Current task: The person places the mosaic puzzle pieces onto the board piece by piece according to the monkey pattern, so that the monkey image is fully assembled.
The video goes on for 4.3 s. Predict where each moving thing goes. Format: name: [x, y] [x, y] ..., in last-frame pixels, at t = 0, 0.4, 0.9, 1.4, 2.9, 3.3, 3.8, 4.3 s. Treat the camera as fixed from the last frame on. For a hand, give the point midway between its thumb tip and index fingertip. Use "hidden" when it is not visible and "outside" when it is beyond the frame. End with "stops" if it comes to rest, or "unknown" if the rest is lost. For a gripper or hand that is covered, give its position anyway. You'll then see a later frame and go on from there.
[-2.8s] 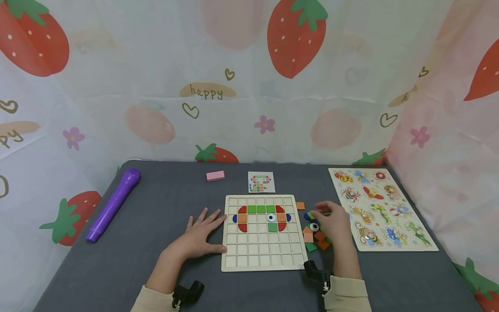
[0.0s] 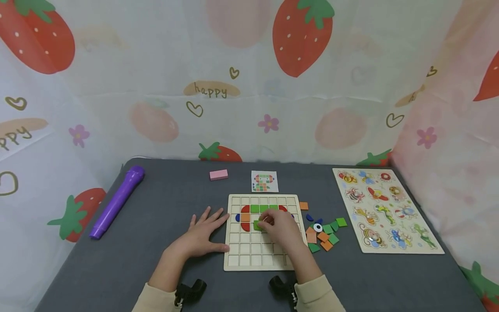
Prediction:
orange square tile: [304, 205] [304, 205] [304, 205] [304, 205] [270, 216] [259, 234] [256, 237] [255, 238]
right hand: [254, 218] [251, 220] [262, 213] [293, 200] [265, 213] [256, 225] [253, 228] [252, 229]

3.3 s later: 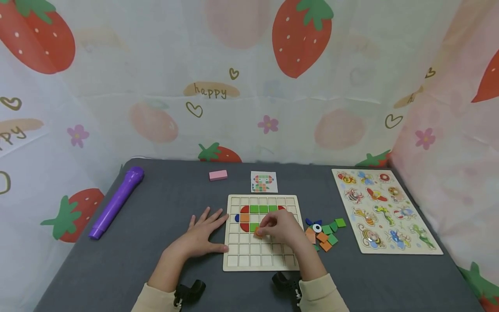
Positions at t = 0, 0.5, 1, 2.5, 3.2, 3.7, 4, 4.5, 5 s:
orange square tile: [311, 238] [311, 238] [311, 238] [310, 237] [267, 238] stops
right hand: [256, 225] [252, 228] [251, 229] [303, 230] [263, 229] [270, 226] [293, 225] [303, 225] [302, 224]

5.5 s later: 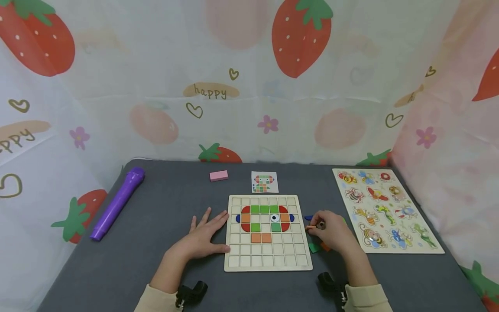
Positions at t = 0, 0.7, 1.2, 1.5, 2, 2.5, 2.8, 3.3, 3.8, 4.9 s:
orange square tile: [311, 230] [269, 244] [267, 248] stops
orange square tile: [324, 236] [324, 236] [324, 236] [324, 236] [324, 236] [324, 236] [324, 235] [324, 235] [319, 235] [311, 232]
right hand: [302, 223] [266, 235] [263, 241] [262, 241] [272, 234] [294, 226] [307, 225] [314, 230] [311, 231] [305, 228]

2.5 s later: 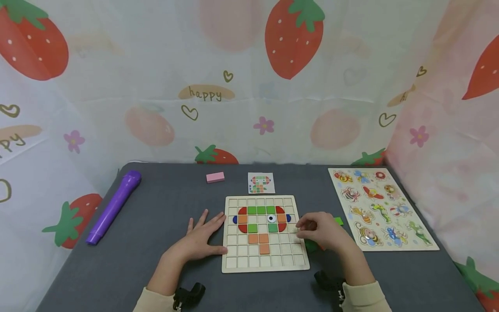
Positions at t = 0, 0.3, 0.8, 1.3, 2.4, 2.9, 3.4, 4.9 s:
orange square tile: [321, 235] [321, 235] [320, 235] [316, 235] [308, 232] [289, 232] [265, 260] [265, 260]
right hand: [290, 226] [304, 225] [311, 230] [308, 231] [302, 228] [284, 228] [261, 250] [306, 219]

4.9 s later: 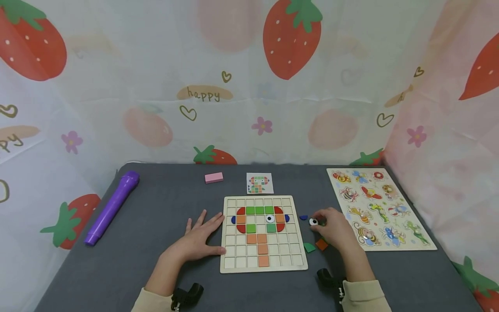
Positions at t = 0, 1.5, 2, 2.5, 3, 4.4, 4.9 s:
round eye piece: [313, 222] [251, 217] stops
green square tile: [323, 228] [323, 228] [323, 228] [323, 228] [323, 228] [290, 227] [260, 242]
right hand: [304, 219] [247, 215] [251, 214] [279, 219] [311, 221] [284, 221] [258, 234]

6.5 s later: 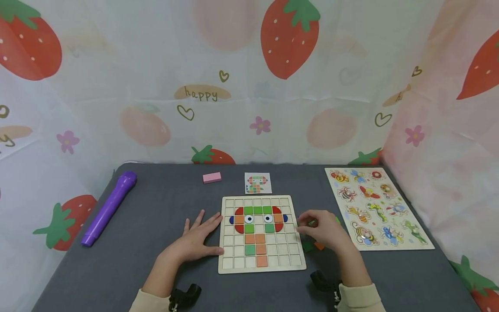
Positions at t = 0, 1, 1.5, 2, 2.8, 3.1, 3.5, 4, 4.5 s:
green square tile: [326, 238] [325, 238] [323, 235] [321, 233] [300, 222] [285, 227] [269, 235] [253, 252] [250, 261]
right hand: [292, 220] [317, 234] [315, 231] [313, 229] [294, 219] [279, 222] [266, 231] [252, 245] [247, 253]

